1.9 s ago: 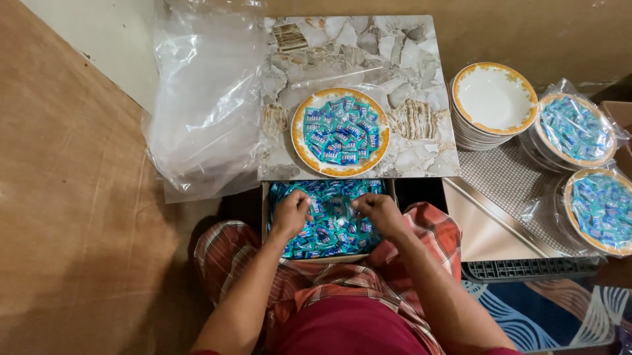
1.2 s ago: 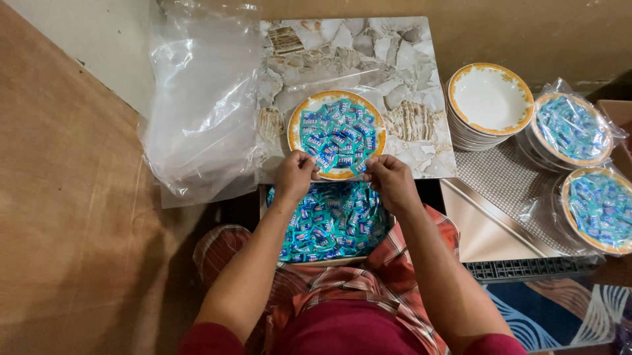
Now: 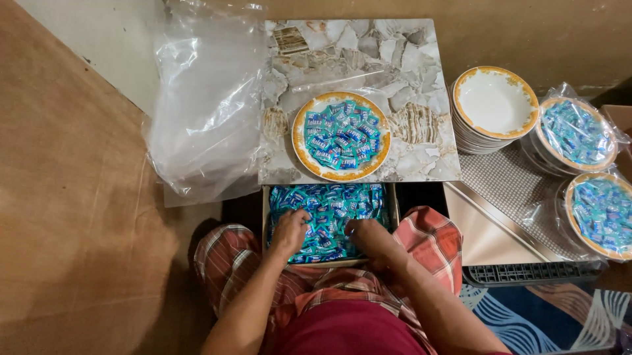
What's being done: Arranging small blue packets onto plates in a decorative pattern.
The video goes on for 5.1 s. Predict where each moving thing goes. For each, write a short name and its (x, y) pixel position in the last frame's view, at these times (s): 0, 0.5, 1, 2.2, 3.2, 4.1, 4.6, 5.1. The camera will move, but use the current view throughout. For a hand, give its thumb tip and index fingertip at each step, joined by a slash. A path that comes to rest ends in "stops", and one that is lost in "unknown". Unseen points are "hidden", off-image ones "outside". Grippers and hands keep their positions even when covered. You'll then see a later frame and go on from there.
small blue candy packet: hidden (311, 193) (319, 171) hidden hidden hidden hidden hidden
small blue candy packet: hidden (352, 213) (361, 173) hidden hidden hidden hidden hidden
small blue candy packet: hidden hidden hidden hidden hidden hidden (311, 211) (313, 193)
small blue candy packet: hidden hidden hidden hidden hidden hidden (343, 212) (352, 193)
left hand: (307, 226)/(309, 220) (306, 199)/(304, 194) (314, 176)/(313, 173) (303, 226)/(313, 217) (309, 180)/(315, 175) (311, 242)/(312, 231) (311, 211)/(310, 211) (311, 201)/(310, 201)
right hand: (350, 237)/(345, 234) (364, 212)/(361, 212) (371, 176)/(372, 175) (346, 238)/(347, 236) (367, 186)/(366, 183) (348, 241)/(348, 229) (353, 220)/(351, 217) (360, 194)/(362, 193)

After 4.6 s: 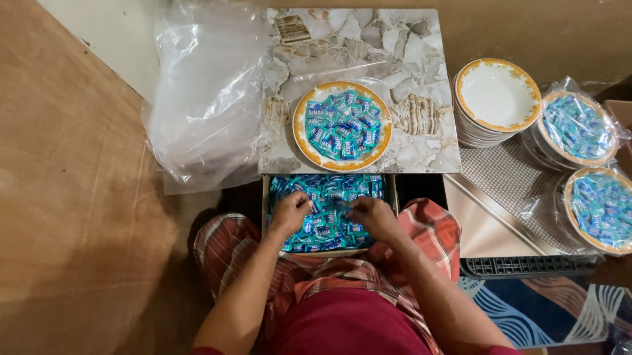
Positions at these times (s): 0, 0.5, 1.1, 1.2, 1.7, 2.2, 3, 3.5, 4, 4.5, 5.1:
small blue candy packet: (310, 205) (313, 187) (326, 155) hidden hidden hidden hidden hidden hidden hidden hidden
small blue candy packet: (343, 206) (352, 187) (355, 153) hidden hidden hidden hidden hidden hidden hidden hidden
small blue candy packet: hidden hidden hidden hidden hidden hidden hidden hidden (314, 185) (323, 158) hidden
small blue candy packet: hidden hidden hidden hidden hidden hidden hidden hidden (358, 186) (361, 161) hidden
left hand: (311, 205)/(309, 206) (311, 195)/(310, 195) (326, 155)/(325, 155) (319, 148)/(320, 149) (312, 155)/(316, 135) (319, 156)/(324, 140) (309, 232)/(302, 215) (309, 219)/(311, 218) (310, 185)/(312, 183) (320, 164)/(320, 153) (311, 236)/(314, 224)
right hand: (352, 215)/(351, 212) (360, 188)/(362, 187) (358, 161)/(360, 148) (359, 158)/(356, 149) (330, 164)/(332, 150) (360, 165)/(357, 156) (354, 226)/(356, 219) (343, 231)/(343, 230) (364, 191)/(363, 188) (367, 165)/(369, 160) (355, 226)/(356, 229)

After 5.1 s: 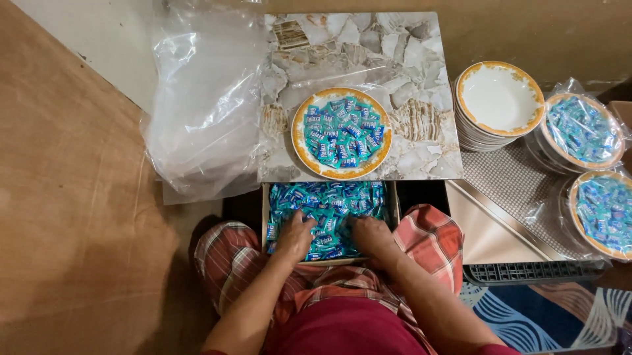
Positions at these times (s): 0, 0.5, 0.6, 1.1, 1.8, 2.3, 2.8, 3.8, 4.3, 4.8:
small blue candy packet: hidden hidden (355, 212) (364, 187) (365, 173) (366, 162) hidden hidden hidden hidden
small blue candy packet: hidden hidden hidden hidden (320, 175) (327, 159) hidden hidden hidden hidden
small blue candy packet: hidden hidden hidden hidden hidden hidden hidden (309, 196) (318, 169) hidden
small blue candy packet: hidden hidden hidden hidden hidden hidden hidden (352, 187) (356, 169) hidden
left hand: (312, 237)/(315, 225) (312, 219)/(308, 221) (309, 221)/(306, 219) (308, 236)/(307, 221) (317, 177)/(314, 176) (327, 162)/(324, 152) (312, 239)/(307, 222) (308, 197)/(305, 191) (318, 175)/(308, 172) (327, 166)/(314, 164)
right hand: (356, 228)/(358, 230) (355, 218)/(353, 218) (360, 209)/(358, 210) (372, 185)/(371, 184) (377, 168)/(375, 170) (376, 154)/(375, 150) (353, 224)/(355, 218) (360, 191)/(360, 195) (362, 176)/(364, 178) (350, 197)/(348, 194)

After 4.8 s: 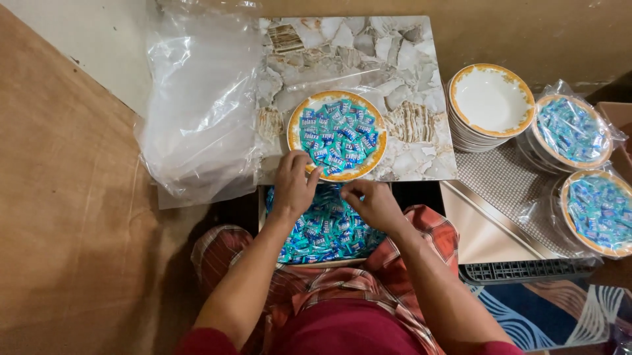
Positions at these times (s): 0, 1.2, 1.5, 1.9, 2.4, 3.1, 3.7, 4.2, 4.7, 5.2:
small blue candy packet: hidden (314, 190) (317, 171) hidden hidden hidden hidden hidden hidden hidden
small blue candy packet: hidden (351, 189) (354, 171) (354, 152) hidden hidden hidden hidden hidden hidden
left hand: (323, 167)/(310, 165) (315, 198)/(308, 200) (317, 183)/(308, 181) (327, 171)/(324, 152) (330, 162)/(324, 144) (331, 181)/(334, 160) (320, 203)/(311, 197) (312, 241)/(314, 234) (304, 224)/(318, 207) (311, 198)/(316, 180)
right hand: (346, 197)/(344, 194) (357, 194)/(358, 192) (359, 178)/(361, 174) (359, 154)/(361, 148) (333, 169)/(342, 148) (342, 173)/(342, 151) (353, 202)/(356, 196) (349, 235)/(351, 235) (353, 230)/(352, 210) (361, 192)/(359, 177)

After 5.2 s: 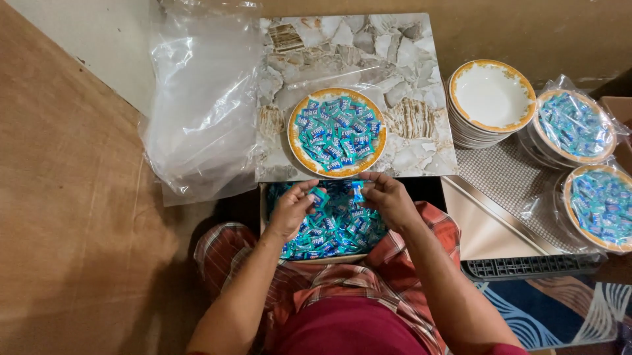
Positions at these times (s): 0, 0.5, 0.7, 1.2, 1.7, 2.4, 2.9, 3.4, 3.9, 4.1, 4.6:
small blue candy packet: (319, 196) (321, 157) hidden hidden hidden hidden hidden hidden hidden hidden hidden
small blue candy packet: (357, 191) (366, 153) hidden hidden hidden hidden hidden hidden hidden hidden hidden
small blue candy packet: hidden hidden hidden hidden (313, 208) (317, 164) hidden hidden hidden hidden hidden
small blue candy packet: hidden hidden hidden hidden (345, 210) (361, 156) hidden hidden hidden hidden hidden
small blue candy packet: hidden hidden hidden hidden hidden hidden hidden hidden (303, 202) (307, 189) (319, 165)
small blue candy packet: hidden hidden hidden hidden hidden hidden hidden hidden (354, 205) (360, 185) (370, 159)
left hand: (312, 198)/(317, 179) (319, 159)/(316, 153) (322, 175)/(319, 175) (315, 245)/(316, 234) (314, 212)/(313, 208) (317, 166)/(314, 164) (308, 186)/(306, 190) (309, 234)/(308, 229) (303, 204)/(302, 204) (304, 188)/(305, 186) (313, 168)/(318, 163)
right hand: (363, 190)/(360, 176) (365, 160)/(370, 151) (362, 176)/(362, 176) (352, 232)/(356, 234) (355, 216)/(351, 212) (365, 163)/(368, 156) (359, 208)/(359, 206) (349, 231)/(352, 233) (360, 198)/(358, 199) (367, 181)/(364, 181) (375, 162)/(377, 159)

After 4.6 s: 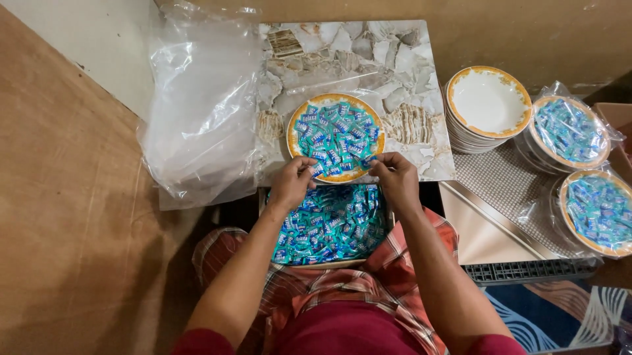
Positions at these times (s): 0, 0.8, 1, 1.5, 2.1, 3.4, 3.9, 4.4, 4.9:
small blue candy packet: hidden hidden hidden (307, 207) (316, 157) hidden hidden hidden hidden
small blue candy packet: hidden hidden hidden (350, 204) (354, 162) hidden hidden hidden hidden
left hand: (311, 170)/(316, 165) (309, 242)/(306, 228) (308, 243)/(307, 240) (296, 204)/(299, 199) (310, 159)/(309, 156) (329, 180)/(333, 165) (326, 190)/(319, 178) (317, 244)/(317, 233) (305, 210)/(309, 205)
right hand: (373, 164)/(375, 162) (348, 240)/(347, 232) (343, 246)/(340, 244) (358, 202)/(355, 195) (360, 165)/(361, 159) (349, 165)/(341, 153) (360, 183)/(360, 177) (347, 240)/(349, 236) (348, 215)/(347, 214)

